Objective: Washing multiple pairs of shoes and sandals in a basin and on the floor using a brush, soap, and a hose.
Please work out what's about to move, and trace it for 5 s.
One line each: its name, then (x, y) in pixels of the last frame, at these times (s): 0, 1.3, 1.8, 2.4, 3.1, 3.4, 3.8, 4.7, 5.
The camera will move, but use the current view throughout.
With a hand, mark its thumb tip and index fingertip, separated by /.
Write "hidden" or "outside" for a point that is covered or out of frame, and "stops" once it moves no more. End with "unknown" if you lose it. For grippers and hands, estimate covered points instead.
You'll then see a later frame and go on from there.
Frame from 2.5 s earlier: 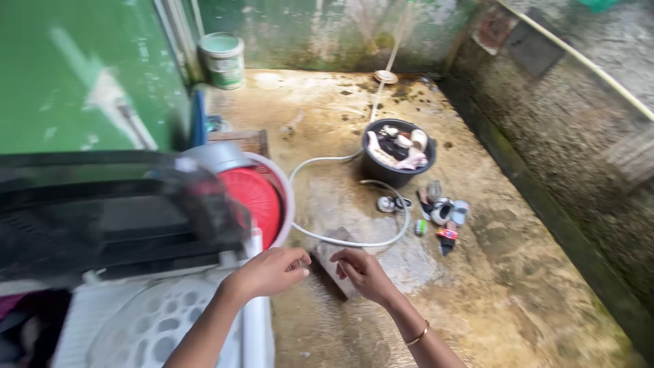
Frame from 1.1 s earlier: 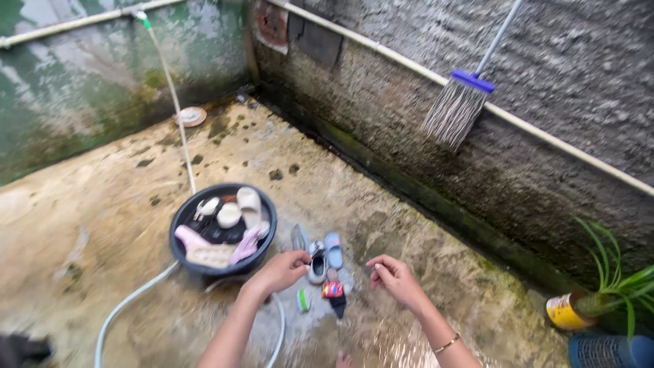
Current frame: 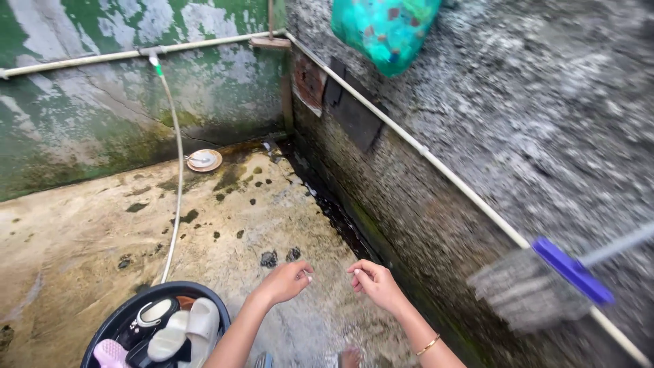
white and green tap valve: (154, 61) (154, 61) (155, 78) (163, 94) hidden hidden hidden hidden hidden
left hand: (309, 280)/(310, 272) (169, 130)/(162, 122) (144, 114)/(139, 113) (142, 119)/(138, 122) (118, 166)/(106, 171) (140, 247)/(127, 259) (188, 324)/(177, 343) outside outside
right hand: (356, 271)/(349, 274) (183, 103)/(185, 104) (174, 94)/(162, 89) (170, 108)/(174, 103) (122, 152)/(108, 152) (108, 244)/(94, 255) (132, 316)/(123, 331) outside outside

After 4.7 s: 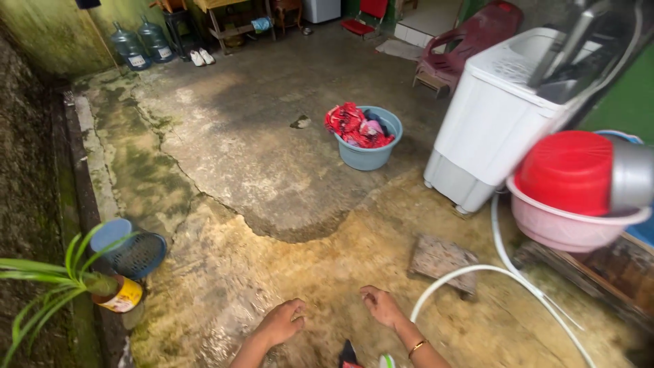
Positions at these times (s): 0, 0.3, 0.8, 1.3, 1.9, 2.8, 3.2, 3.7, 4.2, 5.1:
pair of light grey sneakers with teal heels: (201, 57) (201, 57) (201, 57) (201, 57) (201, 57) (201, 57) (201, 57) (201, 57) (201, 57) (267, 71)
left hand: (305, 318)/(305, 305) (282, 266)/(282, 258) (267, 197)/(266, 193) (263, 135)/(262, 133) (263, 71)/(262, 71) (251, 28)/(251, 30) (253, 31)/(252, 32) (247, 41)/(247, 43) (246, 50)/(246, 51) (260, 76)/(259, 77)
right hand: (364, 298)/(361, 290) (339, 254)/(336, 249) (317, 185)/(314, 185) (298, 113)/(295, 112) (296, 64)/(294, 64) (275, 27)/(274, 29) (275, 25)/(273, 28) (266, 40)/(264, 42) (260, 56)/(259, 58) (264, 70)/(264, 71)

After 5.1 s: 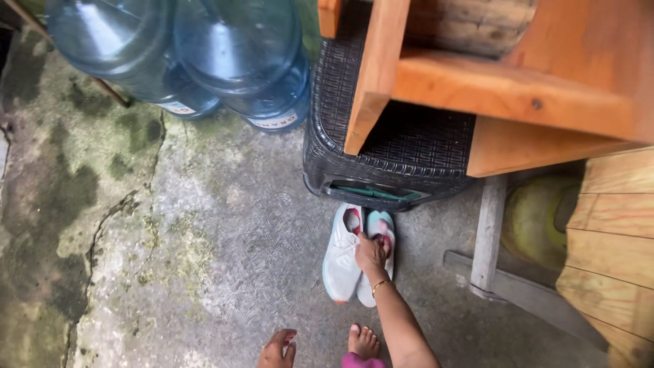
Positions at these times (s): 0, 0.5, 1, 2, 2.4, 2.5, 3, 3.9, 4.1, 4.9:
pair of light grey sneakers with teal heels: (357, 256) (320, 257) (316, 266) (299, 235) (246, 257) (232, 268) (153, 348) outside outside outside
right hand: (353, 244)/(355, 234) (322, 253)/(325, 251) (324, 253)/(331, 250) (312, 217)/(320, 221) (268, 223)/(280, 224) (252, 230)/(264, 228) (148, 306)/(169, 290) outside outside outside

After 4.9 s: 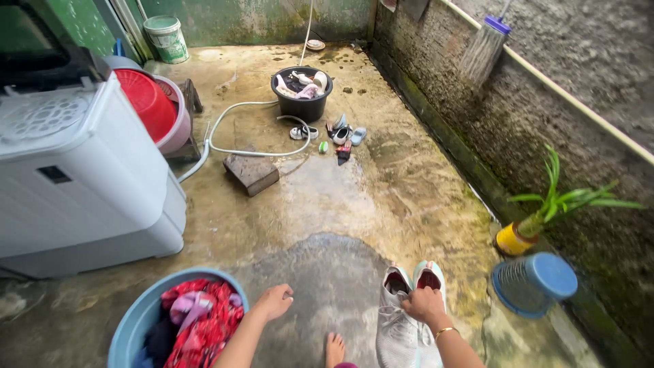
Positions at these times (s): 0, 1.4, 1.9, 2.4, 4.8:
pair of light grey sneakers with teal heels: (411, 319) (377, 159) (388, 203) (396, 237) (389, 193)
pale grey water hose: (261, 154) (261, 154) (261, 154) (313, 168) (363, 189)
left hand: (293, 300)/(291, 294) (296, 120)/(297, 121) unknown
right hand: (405, 301)/(412, 306) (371, 152)/(377, 155) unknown

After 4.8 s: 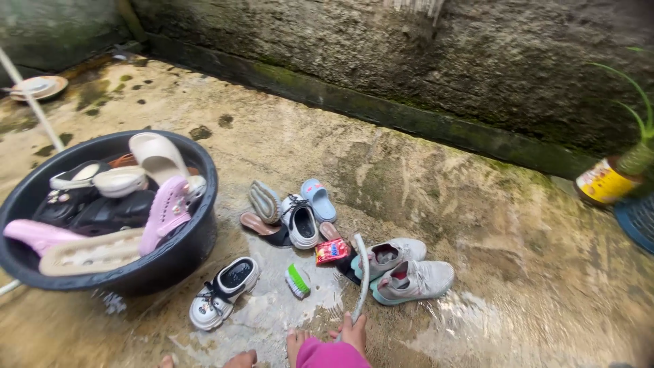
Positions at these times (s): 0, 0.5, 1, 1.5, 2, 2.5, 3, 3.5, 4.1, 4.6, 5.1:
white clog with black laces: (224, 292) (224, 292) (224, 292) (224, 292) (224, 292) (231, 267) (245, 275) (251, 273) (226, 291) (242, 290) (256, 287)
green and white scrub brush: (297, 280) (297, 280) (297, 280) (297, 280) (297, 280) (297, 280) (297, 280) (290, 253) (230, 234) (226, 217) (241, 208)
pale grey water hose: (363, 291) (286, 280) (324, 244) (370, 283) (381, 279) (317, 222) (272, 179) (248, 172) stops
right hand: (346, 311)/(349, 315) (288, 243)/(294, 244) (312, 279)/(316, 270) (379, 311)/(375, 317) (397, 327)/(395, 333) (354, 282)/(358, 283) (303, 260)/(309, 252) (297, 279)/(304, 261) (226, 272)/(228, 255) (226, 260)/(227, 248) (243, 254)/(245, 238)

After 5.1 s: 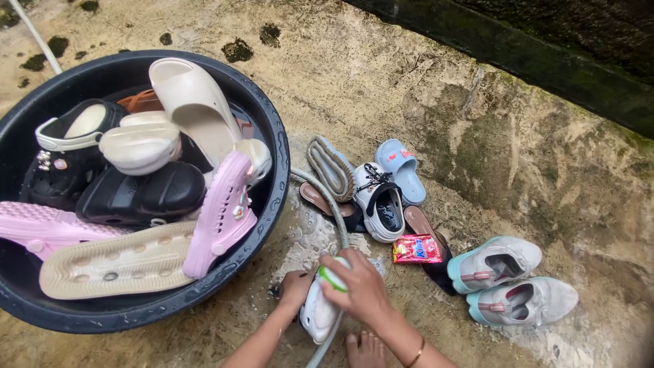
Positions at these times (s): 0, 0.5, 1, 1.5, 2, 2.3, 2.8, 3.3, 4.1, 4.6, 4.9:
white clog with black laces: (319, 310) (320, 320) (318, 325) (316, 299) (319, 320) (322, 311) (300, 315) (265, 334) (287, 333) (296, 336) (277, 331)
green and white scrub brush: (333, 276) (349, 285) (339, 298) (344, 284) (330, 302) (346, 287) (326, 293) (286, 315) (325, 296) (325, 300) (305, 316)
left hand: (316, 272)/(316, 278) (319, 276)/(313, 282) (318, 276)/(316, 281) (324, 311)/(308, 272) (328, 337)/(326, 290) (325, 340)/(323, 287) (306, 342)/(305, 291) (279, 358)/(284, 308) (262, 365)/(268, 307) (266, 358)/(283, 319) (268, 335)/(276, 298)
right hand: (316, 300)/(316, 275) (332, 297)/(334, 273) (322, 313)/(323, 283) (335, 286)/(335, 268) (316, 310)/(316, 290) (331, 294)/(331, 281) (312, 301)/(311, 287) (279, 315)/(280, 306) (312, 295)/(316, 288) (312, 301)/(315, 296) (295, 318)/(299, 310)

